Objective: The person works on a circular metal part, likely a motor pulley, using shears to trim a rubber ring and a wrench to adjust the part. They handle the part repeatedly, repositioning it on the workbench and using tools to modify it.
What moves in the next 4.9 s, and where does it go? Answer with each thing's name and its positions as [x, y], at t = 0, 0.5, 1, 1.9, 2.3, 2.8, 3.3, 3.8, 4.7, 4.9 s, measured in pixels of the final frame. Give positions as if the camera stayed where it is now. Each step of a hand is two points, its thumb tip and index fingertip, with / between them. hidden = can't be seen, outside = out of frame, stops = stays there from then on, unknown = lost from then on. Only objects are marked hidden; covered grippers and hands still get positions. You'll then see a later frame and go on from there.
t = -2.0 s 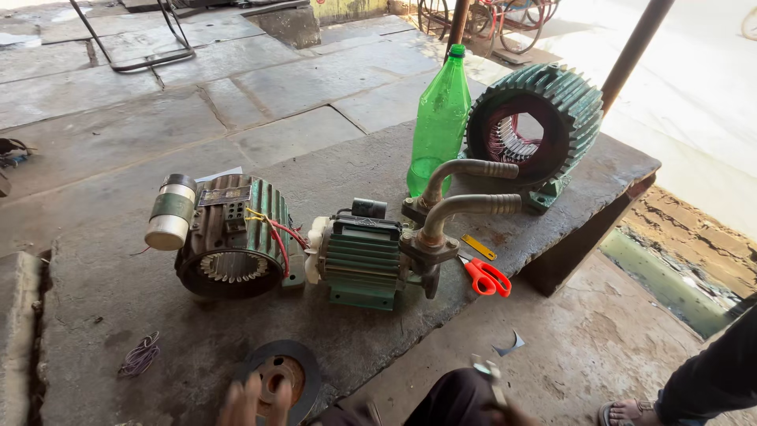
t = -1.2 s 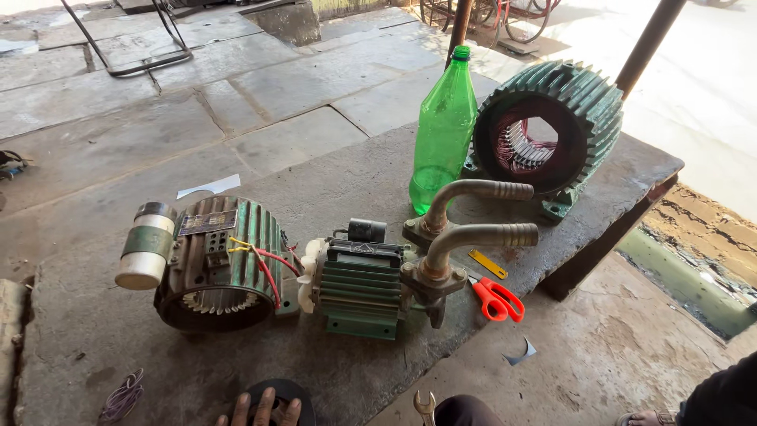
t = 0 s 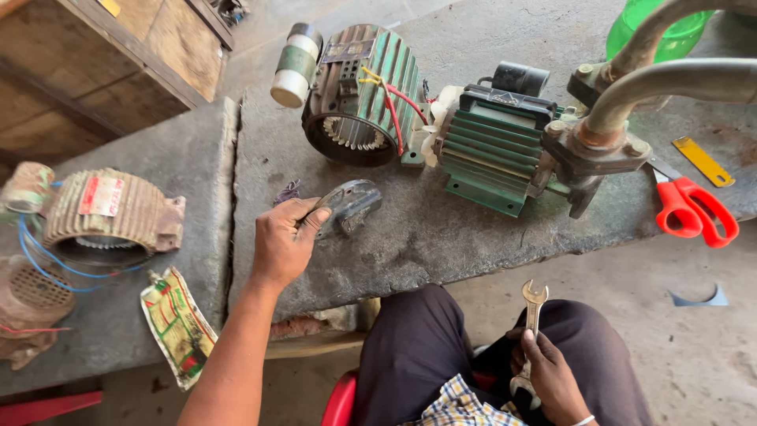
round metal pump cover with black rubber ring: [345, 208] [345, 206] [376, 250] [393, 260] [387, 256] [393, 259] stops
silver open-ended wrench: [530, 343] [531, 345] [531, 342] [548, 338] [555, 337] [469, 305] [460, 307] [465, 298] [454, 302] [453, 303]
left hand: [327, 210]/[324, 200] [324, 207]/[324, 199] [373, 286]/[380, 270] [423, 305]/[428, 273] [411, 303]/[421, 270] [421, 299]/[425, 275] [424, 305]/[418, 251] stops

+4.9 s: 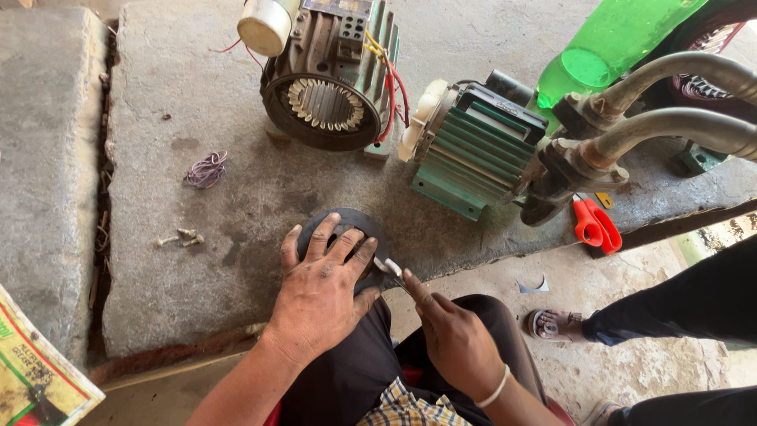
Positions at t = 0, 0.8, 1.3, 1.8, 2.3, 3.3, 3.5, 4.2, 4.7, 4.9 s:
round metal pump cover with black rubber ring: [341, 250] [341, 249] [342, 250] [343, 249] [344, 249] [336, 243] [336, 241] [310, 200] [322, 240] [323, 239]
silver open-ended wrench: [414, 293] [416, 292] [419, 291] [424, 291] [415, 292] [489, 343] [484, 346] [489, 338] [484, 340] [479, 337]
left hand: [379, 295]/[371, 240] [379, 292]/[371, 237] [378, 293]/[372, 238] [379, 294]/[371, 238] [380, 294]/[373, 239] [375, 308]/[364, 260] [360, 292]/[356, 258] [297, 219]/[305, 195] [323, 293]/[345, 260] [324, 296]/[354, 254]
right hand: [427, 314]/[414, 268] [423, 313]/[413, 267] [422, 312]/[415, 268] [424, 313]/[414, 267] [421, 313]/[414, 268] [482, 349]/[492, 311] [480, 355]/[492, 315] [480, 347]/[496, 311] [479, 352]/[490, 313] [475, 350]/[486, 310]

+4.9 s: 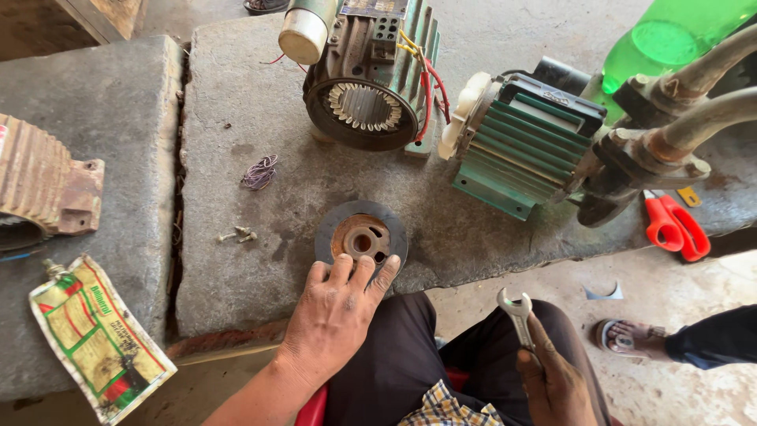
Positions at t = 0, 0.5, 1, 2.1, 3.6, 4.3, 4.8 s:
silver open-ended wrench: [528, 344] [489, 314] [447, 286] [439, 289] [432, 254] [427, 256] [460, 285]
left hand: [363, 296]/[391, 256] [372, 296]/[392, 266] [376, 302]/[385, 279] [380, 306]/[388, 288] [338, 261]/[333, 228] [340, 263]/[334, 227] [365, 260]/[353, 201]
right hand: [523, 357]/[535, 315] [486, 331]/[487, 284] [454, 308]/[438, 254] [449, 316]/[433, 267] [399, 287]/[423, 268] [397, 281]/[417, 270] [462, 302]/[456, 257]

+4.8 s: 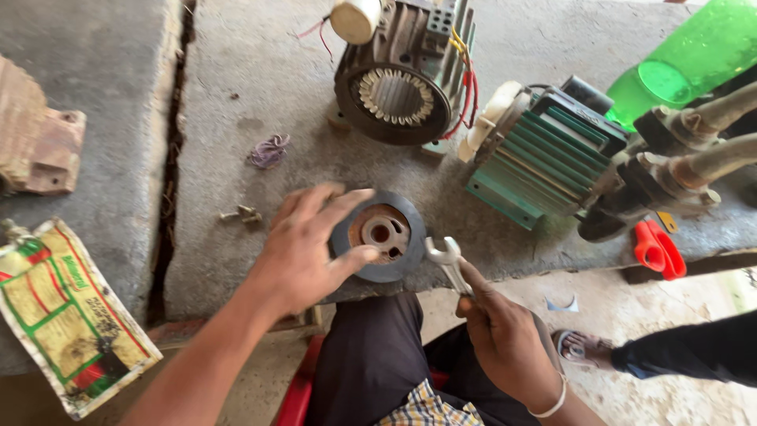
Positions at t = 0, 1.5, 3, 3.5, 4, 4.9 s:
silver open-ended wrench: [462, 288] [435, 294] [437, 287] [436, 289] [444, 283] [446, 279]
left hand: [374, 254]/[367, 192] [391, 293]/[408, 224] stops
right hand: [463, 304]/[462, 260] [450, 311]/[435, 260] [453, 309]/[436, 259] [446, 307]/[435, 260] [452, 306]/[435, 255] [453, 305]/[440, 251]

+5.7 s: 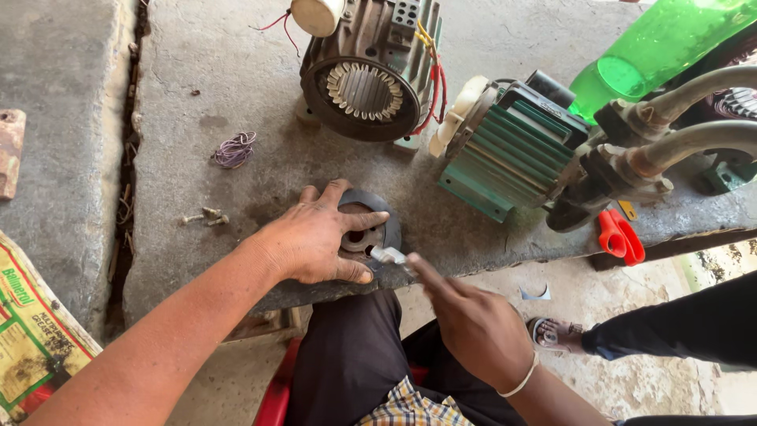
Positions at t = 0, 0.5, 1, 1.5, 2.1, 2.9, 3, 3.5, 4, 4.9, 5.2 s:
silver open-ended wrench: [418, 277] [425, 272] [420, 275] [419, 276] [422, 276] [423, 274] [422, 279] [424, 276] [422, 285] [476, 304] [463, 302]
left hand: [367, 288]/[383, 216] [368, 288]/[384, 216] [367, 291]/[383, 217] [368, 289]/[384, 217] [367, 291]/[383, 218] [368, 289]/[383, 218] [368, 290]/[383, 217] [369, 290]/[383, 218] [369, 290]/[384, 218] [376, 281]/[382, 255] [367, 290]/[365, 270]
right hand: [428, 297]/[415, 246] [431, 295]/[417, 244] [432, 295]/[417, 247] [431, 296]/[418, 246] [432, 296]/[420, 246] [429, 295]/[419, 248] [430, 295]/[418, 245] [429, 298]/[416, 250] [426, 301]/[412, 253] [470, 310]/[481, 277] [452, 311]/[456, 290]

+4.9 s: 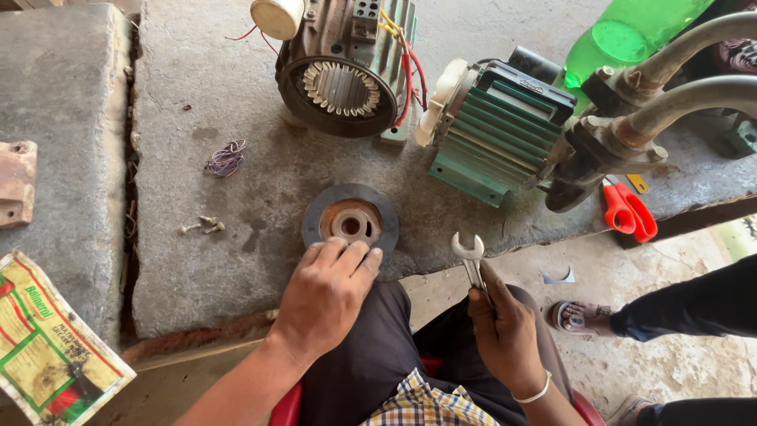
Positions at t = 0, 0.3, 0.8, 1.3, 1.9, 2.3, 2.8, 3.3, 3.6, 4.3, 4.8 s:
silver open-ended wrench: [480, 288] [467, 288] [413, 203] [413, 207] [413, 205] [433, 213] [455, 294] [444, 253] [432, 255] stops
left hand: [374, 275]/[376, 249] [364, 284]/[361, 265] [303, 212]/[299, 202] [308, 212]/[308, 203] [327, 195]/[313, 197] [343, 204]/[327, 184] [355, 269]/[377, 241] [378, 264]/[393, 209] [384, 276]/[396, 215] stops
right hand: [475, 295]/[483, 261] [456, 297]/[459, 276] [391, 214]/[403, 218] [390, 214]/[393, 218] [390, 213]/[395, 220] [418, 217]/[423, 234] [454, 296]/[447, 269] [449, 266]/[436, 222] [444, 271]/[421, 228] [441, 273]/[416, 232] [443, 270]/[423, 228]

